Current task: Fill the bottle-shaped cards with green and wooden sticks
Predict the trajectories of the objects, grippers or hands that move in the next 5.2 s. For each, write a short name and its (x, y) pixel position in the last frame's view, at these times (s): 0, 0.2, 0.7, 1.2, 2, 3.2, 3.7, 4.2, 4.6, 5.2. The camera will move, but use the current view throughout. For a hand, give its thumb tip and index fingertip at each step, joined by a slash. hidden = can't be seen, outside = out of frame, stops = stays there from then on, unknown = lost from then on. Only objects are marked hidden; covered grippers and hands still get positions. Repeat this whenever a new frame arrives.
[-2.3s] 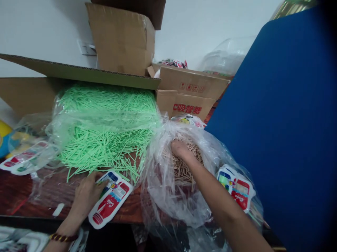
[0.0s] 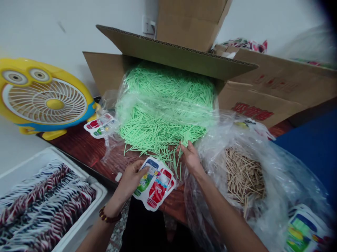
bottle-shaped green and red card: (153, 183) (154, 183) (152, 183) (151, 184) (151, 187) (165, 221) (177, 231) (183, 226) (182, 216) (173, 202)
bunch of green sticks: (184, 144) (178, 151) (186, 148) (184, 159) (188, 161) (172, 173) (196, 171) (182, 177) (175, 185) (166, 178)
left hand: (150, 167)/(151, 165) (150, 167)/(151, 165) (150, 166)/(148, 167) (151, 167)/(150, 167) (151, 169)/(151, 169) (163, 183)/(156, 192) (168, 188)/(159, 202) (172, 187)/(171, 188) (173, 183)/(174, 183) (163, 173)/(165, 174)
right hand: (181, 146)/(178, 144) (175, 152)/(175, 150) (185, 145)/(185, 143) (185, 164)/(183, 165) (183, 158)/(182, 158) (170, 178)/(170, 181) (200, 164)/(197, 162) (189, 173)/(183, 166) (180, 174)/(176, 172) (181, 148)/(180, 148)

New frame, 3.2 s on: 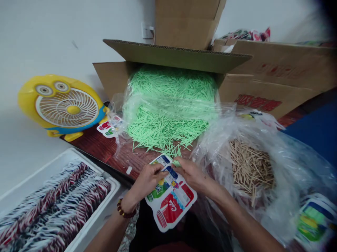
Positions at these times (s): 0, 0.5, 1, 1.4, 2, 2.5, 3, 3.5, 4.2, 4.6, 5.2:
bottle-shaped green and red card: (170, 198) (178, 204) (182, 199) (184, 191) (180, 178) (178, 168) (191, 173) (211, 178) (220, 201) (225, 205) (221, 205)
bunch of green sticks: (176, 163) (197, 159) (184, 164) (179, 173) (170, 167) (169, 159) (183, 163) (203, 166) hidden hidden hidden
left hand: (168, 172)/(163, 181) (173, 176)/(165, 188) (177, 175)/(176, 177) (177, 171)/(178, 172) (168, 162)/(170, 164) (170, 162)/(172, 159) (186, 167)/(185, 164) (211, 175)/(206, 165) (229, 197)/(226, 199) (234, 201)/(229, 200) (227, 196)/(222, 202)
right hand: (175, 168)/(174, 170) (200, 151)/(197, 151) (191, 160)/(186, 155) (183, 162)/(179, 161) (182, 137)/(181, 138) (176, 155)/(177, 158) (192, 161)/(192, 163) (213, 169)/(213, 171) (230, 190)/(230, 196) (236, 192)/(234, 196) (237, 143)/(234, 144)

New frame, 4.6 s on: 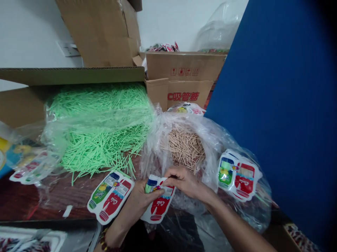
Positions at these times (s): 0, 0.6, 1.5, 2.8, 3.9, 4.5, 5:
bottle-shaped green and red card: (157, 198) (155, 200) (149, 201) (151, 203) (150, 205) stops
bunch of wooden sticks: hidden hidden (189, 137) hidden (190, 147) (190, 159) (188, 170)
left hand: (164, 190)/(163, 190) (160, 188)/(158, 195) (154, 189)/(151, 197) (155, 191)/(153, 196) (155, 192)/(154, 198) stops
right hand: (163, 181)/(165, 185) (173, 136)/(173, 137) (187, 133)/(186, 138) (181, 156)/(182, 154) (190, 150)/(187, 150) (189, 158)/(186, 159) (186, 171)/(185, 169)

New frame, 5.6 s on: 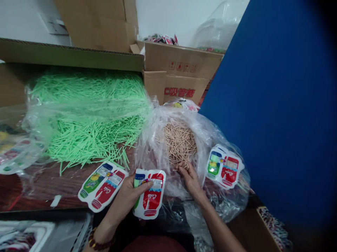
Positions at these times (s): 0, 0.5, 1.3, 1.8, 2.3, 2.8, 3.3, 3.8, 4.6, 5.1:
bottle-shaped green and red card: (148, 193) (151, 195) (164, 193) (161, 187) (158, 179) (157, 175) (155, 174) (166, 173) (223, 171) (211, 164)
bunch of wooden sticks: (183, 165) (191, 161) (181, 161) (176, 164) (165, 172) (164, 167) (163, 165) (177, 168) (231, 167) (221, 169)
left hand: (154, 182)/(151, 188) (157, 184)/(156, 189) (169, 183)/(169, 184) (168, 178)/(167, 176) (162, 170)/(163, 168) (161, 172)/(159, 167) (161, 168)/(160, 166) (169, 172)/(168, 169) unknown
right hand: (181, 166)/(179, 165) (192, 156)/(190, 154) (182, 155)/(178, 154) (173, 163)/(171, 161) (171, 166)/(166, 157) (163, 173)/(162, 167) (163, 173)/(161, 168) (176, 170)/(171, 164) (237, 169)/(245, 167) (164, 152)/(160, 150)

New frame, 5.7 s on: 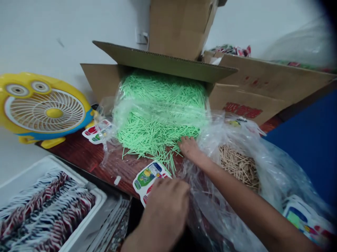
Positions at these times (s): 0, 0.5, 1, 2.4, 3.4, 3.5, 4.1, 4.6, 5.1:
bottle-shaped green and red card: (152, 182) (152, 182) (156, 185) (147, 176) (145, 176) (141, 170) (165, 204) (179, 216) (195, 228)
bunch of green sticks: hidden hidden (178, 143) (179, 152) (165, 166) (166, 166) (190, 167) (184, 177) (215, 178)
left hand: (184, 197)/(189, 196) (151, 172)/(148, 164) (151, 168)/(150, 163) (143, 161)/(142, 163) (141, 159)/(138, 164) (137, 156)/(135, 161) (166, 181)/(160, 187) (176, 189)/(169, 199) (185, 197)/(174, 209)
right hand: (181, 145)/(180, 146) (179, 146)/(177, 146) (176, 143)/(173, 145) (177, 154)/(175, 152) (160, 167)/(160, 169) (160, 168)/(161, 171) (186, 170)/(180, 170) (183, 184)/(184, 186) (216, 172)/(204, 172)

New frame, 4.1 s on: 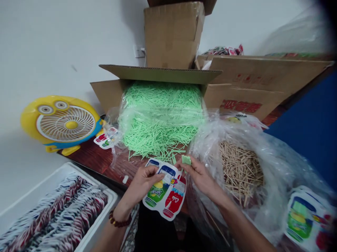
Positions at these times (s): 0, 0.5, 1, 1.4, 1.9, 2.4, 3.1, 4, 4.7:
bottle-shaped green and red card: (165, 194) (178, 204) (193, 214) (197, 209) (196, 194) (198, 186) (204, 190) (180, 185) (228, 213)
bunch of green sticks: (186, 160) (182, 170) (207, 168) (200, 173) (189, 183) (190, 178) hidden hidden hidden
left hand: (165, 174)/(161, 180) (175, 182)/(169, 191) (183, 187)/(174, 198) (186, 187)/(185, 191) (185, 179)/(186, 180) (194, 180)/(195, 176) (209, 184)/(202, 173) (186, 180)/(181, 176) (236, 207)/(236, 211)
right hand: (181, 163)/(177, 164) (181, 177)/(183, 179) (207, 162)/(197, 163) (198, 174)/(192, 167) (200, 187)/(189, 167) (203, 176)/(202, 179) (208, 177)/(207, 180) (220, 221)/(218, 222) (250, 181)/(246, 183)

